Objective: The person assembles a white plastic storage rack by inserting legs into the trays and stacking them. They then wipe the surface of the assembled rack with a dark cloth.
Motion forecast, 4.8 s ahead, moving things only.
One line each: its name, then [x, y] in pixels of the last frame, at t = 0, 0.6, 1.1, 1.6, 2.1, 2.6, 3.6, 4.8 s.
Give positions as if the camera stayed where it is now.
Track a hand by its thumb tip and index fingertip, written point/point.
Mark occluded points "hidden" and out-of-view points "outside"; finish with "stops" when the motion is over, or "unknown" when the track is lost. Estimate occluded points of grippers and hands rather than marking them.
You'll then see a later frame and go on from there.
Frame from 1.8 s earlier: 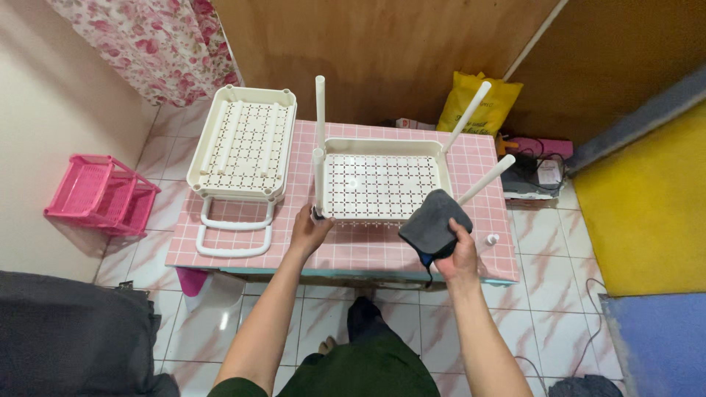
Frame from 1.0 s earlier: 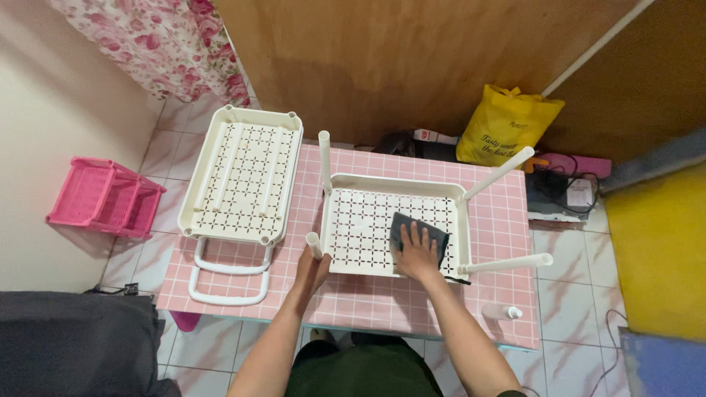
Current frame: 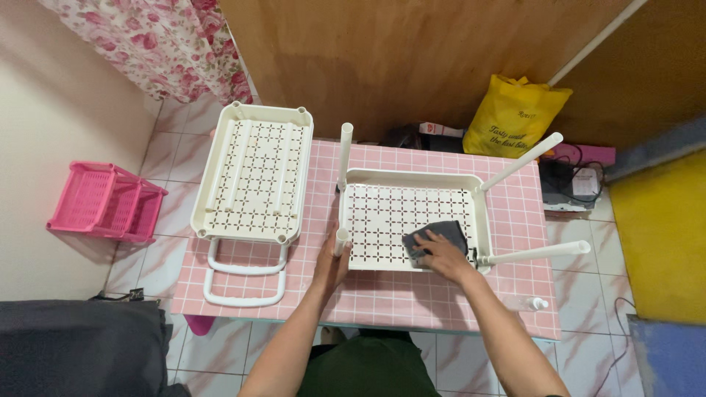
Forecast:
dark gray cloth: [435, 243] [394, 206] [440, 212] [371, 200] [383, 246] [379, 248] [377, 227] [448, 200]
right hand: [419, 262]/[413, 252] [373, 220]/[376, 197] [408, 202]/[428, 187] [350, 210]/[348, 188] [376, 267]/[364, 259] [363, 254]/[357, 242] [354, 246]/[357, 222] [425, 205]/[437, 187]

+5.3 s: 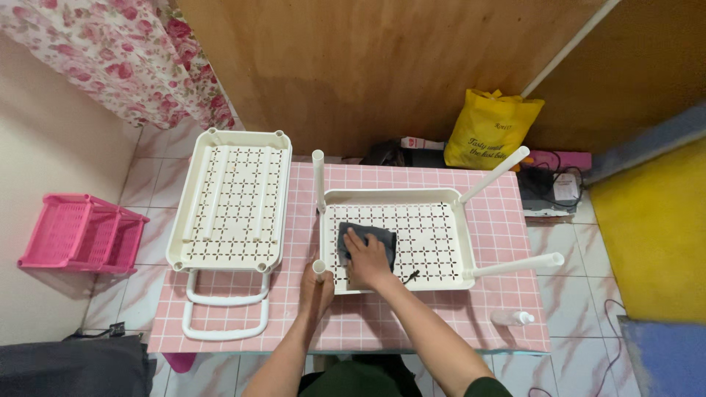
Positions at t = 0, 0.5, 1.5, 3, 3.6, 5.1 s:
dark gray cloth: [367, 245] [417, 222] [395, 254] [359, 274] [411, 240] [368, 243]
right hand: [349, 262]/[347, 234] [407, 222]/[412, 205] [387, 261]/[396, 258] [374, 265]/[381, 272] [409, 245]/[416, 234] [346, 254]/[358, 225]

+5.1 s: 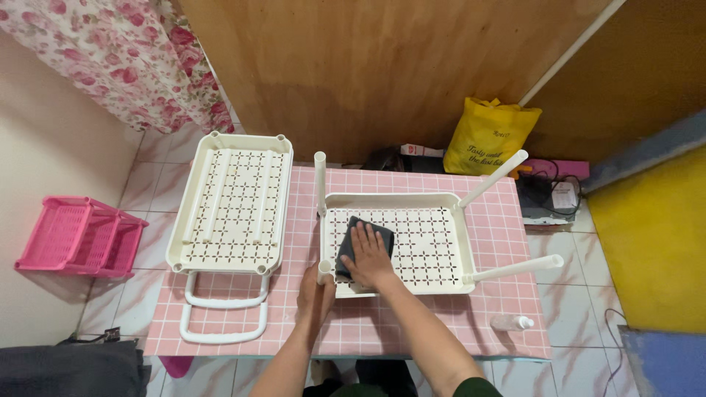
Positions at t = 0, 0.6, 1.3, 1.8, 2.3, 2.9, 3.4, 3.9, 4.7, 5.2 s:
dark gray cloth: [365, 245] [403, 228] [354, 257] [366, 274] [418, 265] [376, 234] [437, 230] [354, 224] [433, 236] [394, 256]
right hand: [343, 256]/[355, 227] [381, 221]/[407, 209] [342, 278]/[333, 251] [349, 302]/[348, 292] [396, 280]/[396, 260] [352, 246]/[349, 224] [410, 216]/[430, 202] [331, 236]/[329, 213] [405, 223]/[437, 216] [385, 272]/[376, 247]

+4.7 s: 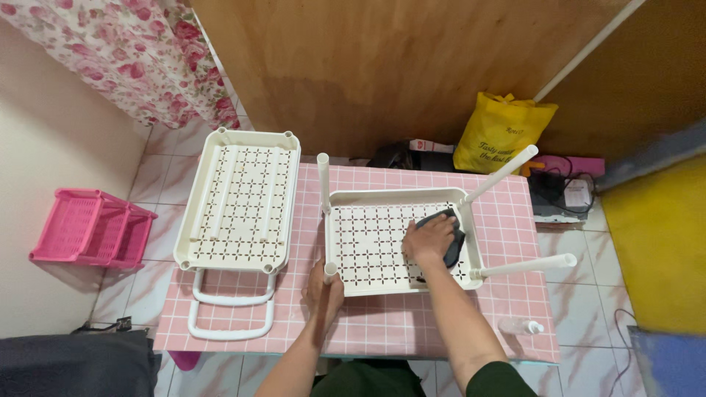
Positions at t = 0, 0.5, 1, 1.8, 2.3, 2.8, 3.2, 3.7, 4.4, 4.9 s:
dark gray cloth: [440, 236] [400, 255] [458, 238] [429, 286] [384, 280] [419, 263] [427, 254] [378, 253] [439, 228] [409, 248]
right hand: [412, 222]/[445, 215] [391, 271]/[382, 245] [442, 245]/[454, 230] [423, 283]/[425, 275] [380, 267]/[381, 267] [416, 248]/[415, 241] [398, 261]/[412, 255] [361, 273]/[373, 254] [431, 242]/[436, 233] [382, 252]/[388, 227]

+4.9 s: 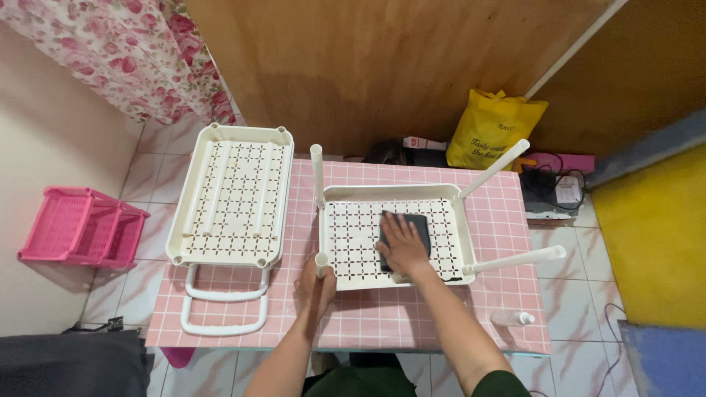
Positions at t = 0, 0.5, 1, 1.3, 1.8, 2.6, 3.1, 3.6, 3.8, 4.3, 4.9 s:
dark gray cloth: [405, 238] [374, 236] [435, 218] [408, 221] [352, 235] [434, 253] [433, 247] [444, 335] [439, 324] [445, 322] [445, 322]
left hand: [326, 265]/[326, 252] [330, 263]/[331, 254] [330, 266]/[328, 245] [332, 270]/[328, 246] [333, 265]/[328, 248] [327, 266]/[325, 255] [331, 260]/[330, 249] [336, 268]/[330, 251] [336, 271]/[329, 255] [332, 274]/[308, 253] [328, 272]/[317, 254]
right hand: [378, 243]/[384, 219] [342, 241]/[354, 216] [415, 217]/[425, 197] [385, 213]/[404, 198] [332, 247]/[329, 221] [416, 261]/[408, 256] [437, 253]/[436, 249] [448, 311]/[452, 303] [445, 311]/[451, 299] [482, 281]/[500, 264] [491, 269]/[502, 256]

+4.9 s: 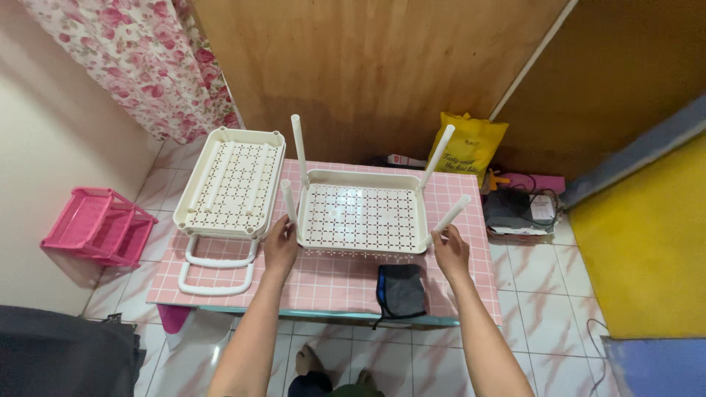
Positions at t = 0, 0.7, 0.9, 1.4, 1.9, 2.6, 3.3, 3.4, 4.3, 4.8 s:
white perforated tray holding loose rods: [233, 182] [233, 182] [233, 182] [233, 182] [233, 182] [230, 185] [225, 242] [227, 256] [211, 281] [212, 274]
left hand: [296, 228]/[289, 214] [309, 304]/[294, 283] [304, 307]/[290, 285] [245, 283]/[232, 263] [165, 228]/[153, 214] [173, 220]/[177, 220] [169, 251]/[179, 250] [173, 270]/[181, 267] [192, 319]/[192, 314] [184, 309]/[187, 311]
right hand: [434, 235]/[444, 226] [417, 281]/[417, 289] [404, 282]/[407, 286] [324, 273]/[326, 266] [264, 230]/[271, 222] [258, 227]/[266, 225] [297, 253]/[298, 246] [302, 257]/[302, 250] [275, 270]/[280, 263] [273, 264]/[286, 257]

